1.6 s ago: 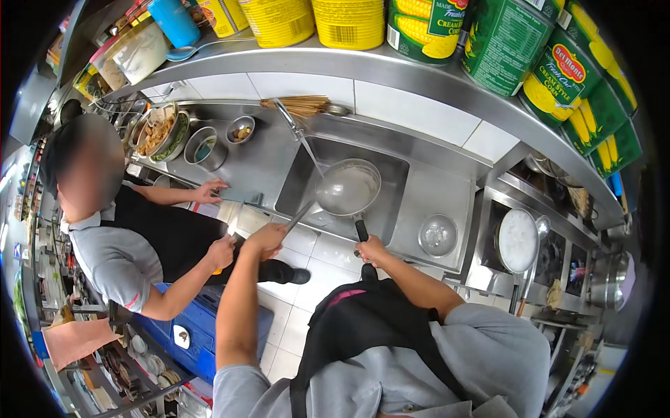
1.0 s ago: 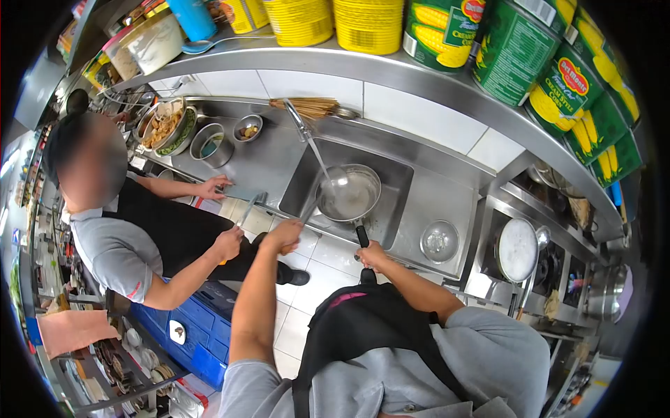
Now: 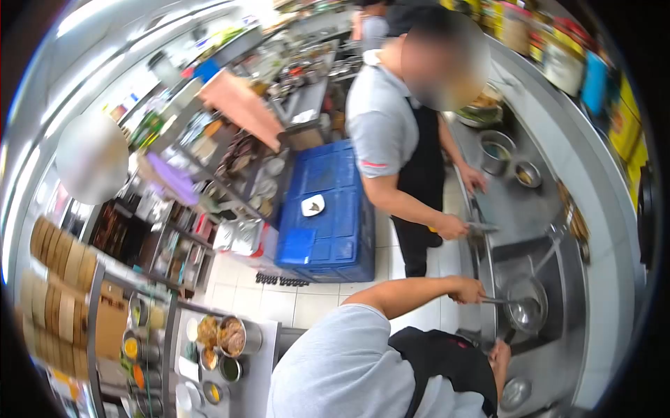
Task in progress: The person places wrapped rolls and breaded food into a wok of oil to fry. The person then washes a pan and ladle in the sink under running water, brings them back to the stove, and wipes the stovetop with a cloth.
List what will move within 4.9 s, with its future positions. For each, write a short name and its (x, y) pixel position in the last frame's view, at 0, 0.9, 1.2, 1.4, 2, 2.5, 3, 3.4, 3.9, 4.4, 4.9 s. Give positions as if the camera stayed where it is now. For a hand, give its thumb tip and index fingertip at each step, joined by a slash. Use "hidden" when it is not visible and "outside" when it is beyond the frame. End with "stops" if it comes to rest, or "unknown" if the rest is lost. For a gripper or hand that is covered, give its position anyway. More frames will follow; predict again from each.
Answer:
steel pan with black handle: (527, 304) (547, 306) (556, 316) (557, 316) (562, 333) (563, 346) (562, 346) (555, 345) (555, 350) (553, 349) (553, 341)
long steel ladle with wooden grip: (510, 304) (549, 279) (523, 269) (520, 277) (529, 293) (531, 293) (533, 293) (532, 293) (532, 297) (546, 307) (547, 313)
left hand: (479, 302)/(481, 301) (476, 293)/(488, 280) (461, 303)/(467, 293) (478, 306)/(475, 306) (504, 296)/(506, 302) (504, 293)/(506, 302) (504, 292)/(507, 299) (503, 293)/(506, 300) (500, 296)/(504, 304) (505, 306)/(511, 314) (492, 334)/(501, 327)
right hand: (499, 338)/(499, 345) (508, 359)/(505, 364) (492, 379)/(492, 382) (488, 378)/(490, 381) (496, 386)/(500, 390) (498, 392)/(502, 397) (498, 391)/(502, 396) (492, 390)/(496, 395) (493, 393)/(496, 397) (491, 387)/(495, 390) (494, 381)/(497, 386)

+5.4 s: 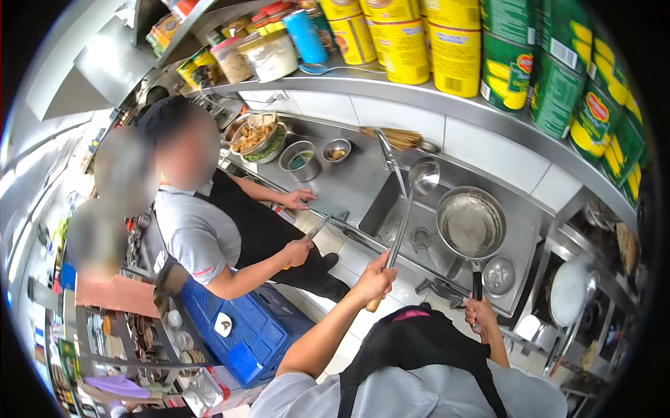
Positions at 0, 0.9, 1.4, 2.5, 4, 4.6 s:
long steel ladle with wooden grip: (407, 209) (407, 222) (406, 228) (404, 232) (405, 220) (407, 226)
left hand: (396, 270)/(392, 249) (385, 255)/(394, 252) (384, 259)/(393, 256) (381, 266)/(393, 261) (385, 265)/(389, 253) (381, 255)/(390, 253)

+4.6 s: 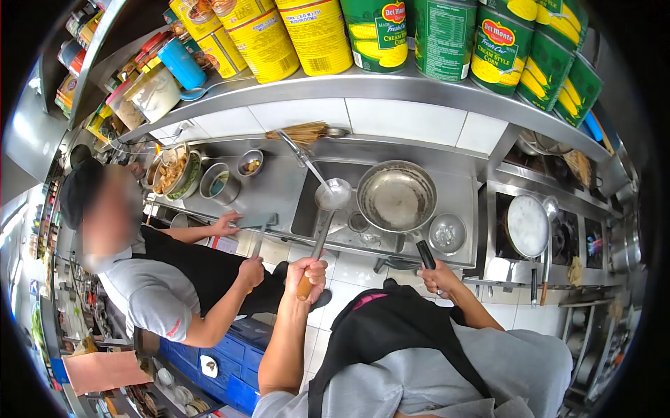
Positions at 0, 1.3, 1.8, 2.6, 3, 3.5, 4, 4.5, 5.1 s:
steel pan with black handle: (397, 198) (398, 198) (399, 197) (388, 203) (395, 195) (401, 185) (431, 208) (527, 250) (598, 276)
long steel ladle with wooden grip: (329, 219) (329, 221) (331, 221) (349, 200) (312, 229) (293, 181) (323, 217) (418, 243) (555, 271)
left hand: (313, 256)/(320, 251) (314, 257)/(323, 250) (318, 262)/(325, 252) (334, 289)/(328, 260) (297, 300)/(294, 272) (282, 232)/(278, 206) (327, 273)/(318, 259) (391, 322)/(398, 317) (542, 326)/(548, 324)
right hand: (419, 272)/(427, 267) (420, 270)/(429, 266) (422, 270)/(429, 264) (417, 273)/(422, 268) (424, 270)/(430, 264) (429, 262)/(436, 256) (447, 300)/(454, 295) (513, 350)/(517, 351) (582, 335)/(584, 336)

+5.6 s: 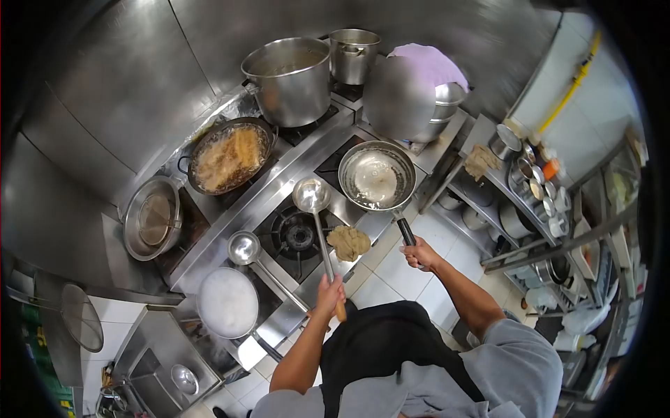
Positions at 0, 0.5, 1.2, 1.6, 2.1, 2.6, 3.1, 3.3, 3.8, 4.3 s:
steel pan with black handle: (377, 178) (367, 166) stops
long steel ladle with wooden grip: (318, 225) (322, 207) (325, 207) (325, 207) (325, 207) (329, 198) (390, 150) (409, 147) (407, 147) (404, 152)
crumpled tan wiping cloth: (349, 242) (349, 242) (349, 242) (349, 242) (349, 242) (340, 237) (294, 180) (312, 164) (324, 262) (412, 188)
left hand: (340, 274)/(338, 274) (354, 242)/(349, 242) (352, 262)/(349, 265) (350, 266)/(348, 268) (359, 263)/(358, 265) (345, 238)/(333, 231) (300, 181)/(294, 174) (317, 174)/(316, 163) (338, 266)/(331, 253) (411, 197)/(411, 188)
right hand: (401, 248)/(407, 244) (407, 211)/(410, 207) (448, 217)/(448, 225) (463, 244)/(463, 247) (380, 255)/(381, 260) (382, 238)/(388, 236) (435, 226)/(442, 224) (442, 224)/(450, 223) (456, 217)/(463, 215) (465, 213)/(472, 210)

